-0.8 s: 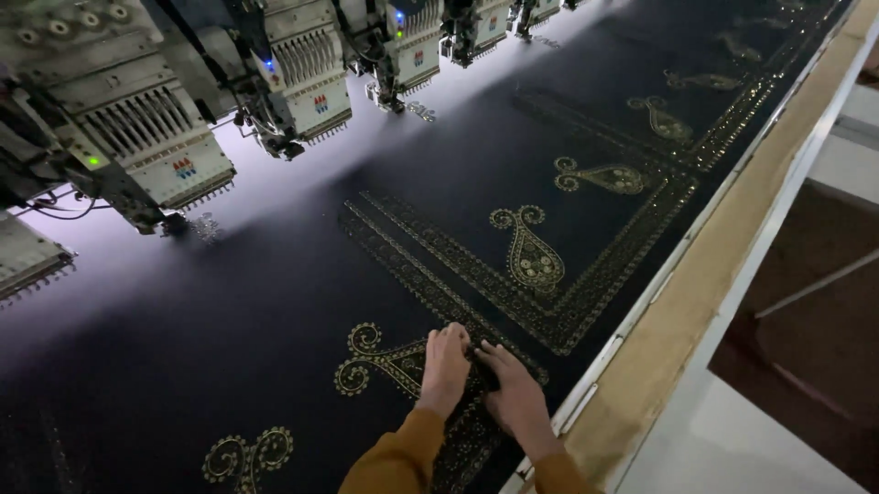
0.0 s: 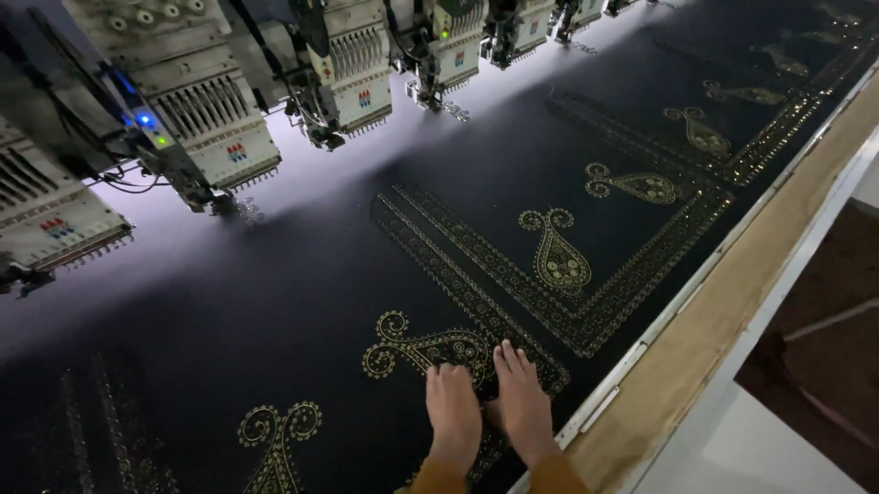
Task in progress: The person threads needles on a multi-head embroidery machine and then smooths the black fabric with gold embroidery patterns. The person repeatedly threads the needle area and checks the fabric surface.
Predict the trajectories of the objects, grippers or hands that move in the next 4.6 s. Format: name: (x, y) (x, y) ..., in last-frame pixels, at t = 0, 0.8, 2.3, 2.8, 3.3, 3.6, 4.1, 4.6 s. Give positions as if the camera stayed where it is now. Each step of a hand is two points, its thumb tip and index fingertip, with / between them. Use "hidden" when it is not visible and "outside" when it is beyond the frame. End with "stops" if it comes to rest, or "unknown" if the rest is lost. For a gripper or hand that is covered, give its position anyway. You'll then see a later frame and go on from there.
left hand: (460, 387)/(468, 390) (448, 366)/(445, 373) (471, 358)/(467, 370) (458, 377)/(461, 370) (436, 367)/(444, 357) (439, 360)/(440, 359) (448, 374)/(449, 364) (451, 353)/(452, 364)
right hand: (498, 398)/(496, 350) (498, 406)/(496, 352) (491, 409)/(497, 352) (503, 405)/(495, 356) (490, 417)/(490, 361) (489, 420)/(489, 361) (503, 356)/(495, 330) (495, 336)/(500, 342)

